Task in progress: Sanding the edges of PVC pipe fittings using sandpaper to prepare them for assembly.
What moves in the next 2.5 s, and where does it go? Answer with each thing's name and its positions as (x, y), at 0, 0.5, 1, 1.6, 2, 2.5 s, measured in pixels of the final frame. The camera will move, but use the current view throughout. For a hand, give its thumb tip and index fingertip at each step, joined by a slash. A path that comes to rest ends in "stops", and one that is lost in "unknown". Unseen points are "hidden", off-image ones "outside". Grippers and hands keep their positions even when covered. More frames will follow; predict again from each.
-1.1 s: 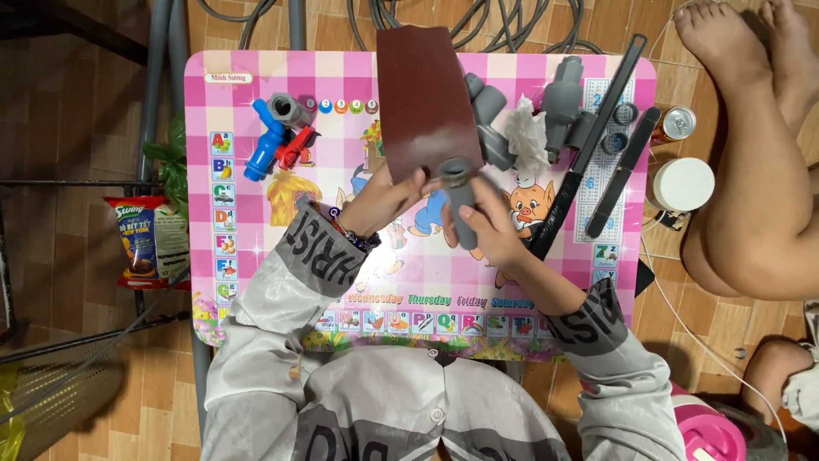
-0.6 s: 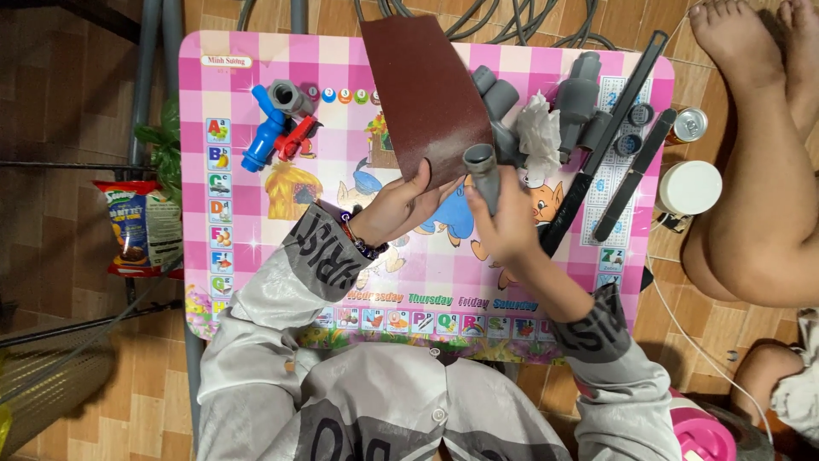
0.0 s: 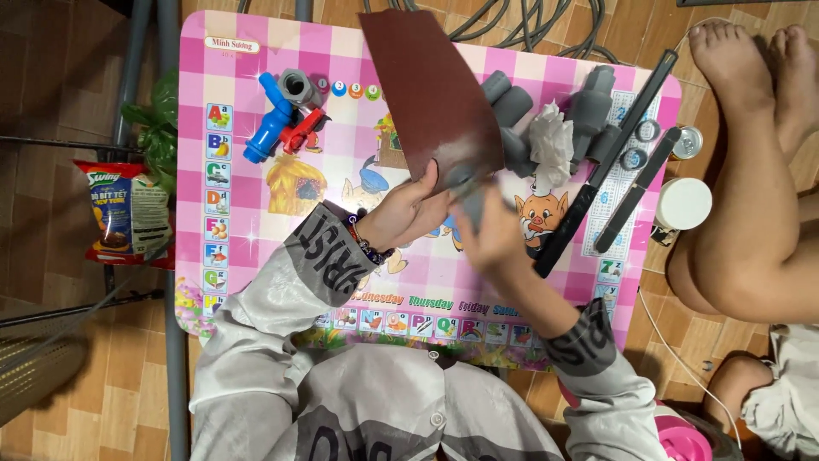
dark red sandpaper sheet: (430, 100) (431, 90) (435, 104) (366, 99) (368, 106) (368, 106)
gray PVC pipe with threaded end: (468, 200) (518, 171) (526, 209) (517, 204) (518, 218) (508, 241)
left hand: (430, 160)/(475, 148) (432, 163)/(478, 145) (405, 175)/(417, 181) (350, 220)/(326, 210) (356, 204)/(351, 192) (501, 249)/(508, 179)
right hand: (453, 203)/(475, 183) (497, 191)/(504, 175) (554, 188)/(513, 207) (539, 183)/(503, 199) (544, 193)/(506, 221) (529, 199)/(480, 229)

